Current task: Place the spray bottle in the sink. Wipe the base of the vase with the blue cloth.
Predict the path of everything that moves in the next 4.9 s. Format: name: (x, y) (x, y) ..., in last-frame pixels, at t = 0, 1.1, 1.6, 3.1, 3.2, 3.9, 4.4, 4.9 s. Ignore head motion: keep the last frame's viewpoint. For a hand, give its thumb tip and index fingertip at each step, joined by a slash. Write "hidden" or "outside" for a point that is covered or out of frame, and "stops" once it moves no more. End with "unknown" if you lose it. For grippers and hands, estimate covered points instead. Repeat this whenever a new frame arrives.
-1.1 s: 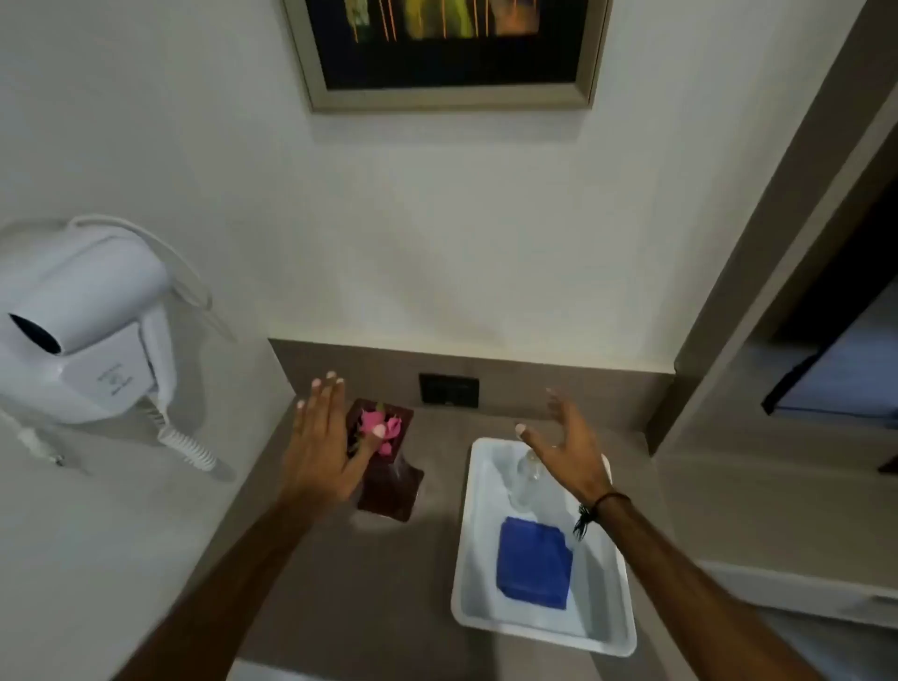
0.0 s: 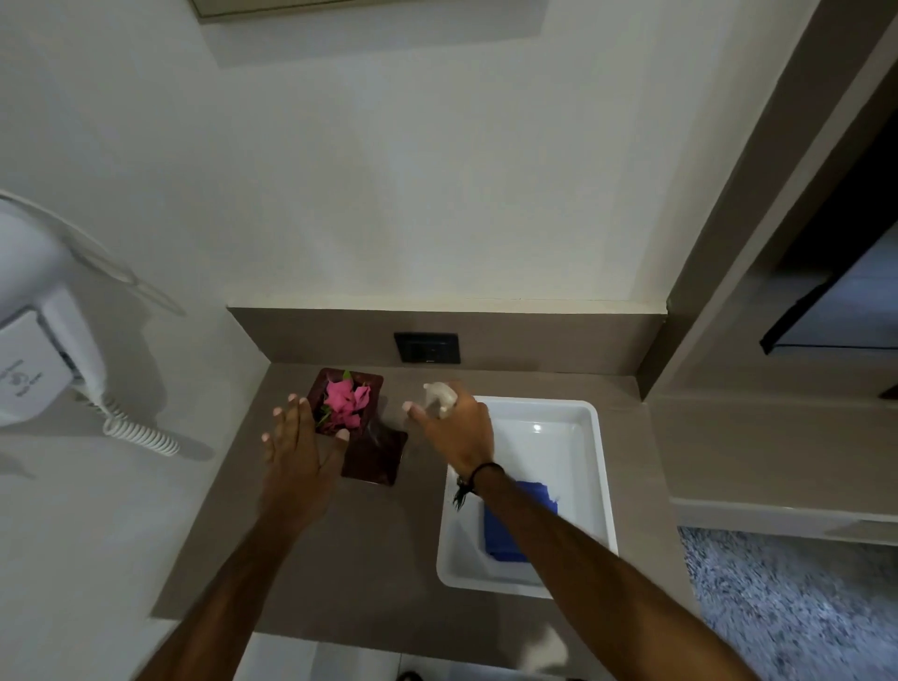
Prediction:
clear spray bottle: (439, 403) (531, 421) stops
blue cloth: (514, 524) (511, 523) (414, 427) (393, 432) (382, 437) (390, 427) (371, 433) (372, 445)
right hand: (410, 403)/(434, 393) (502, 523)/(530, 498) (411, 436)/(422, 426) (390, 471)/(397, 431) (386, 469)/(384, 438) (387, 464)/(393, 432) (379, 463)/(377, 433) (383, 456)/(382, 444)

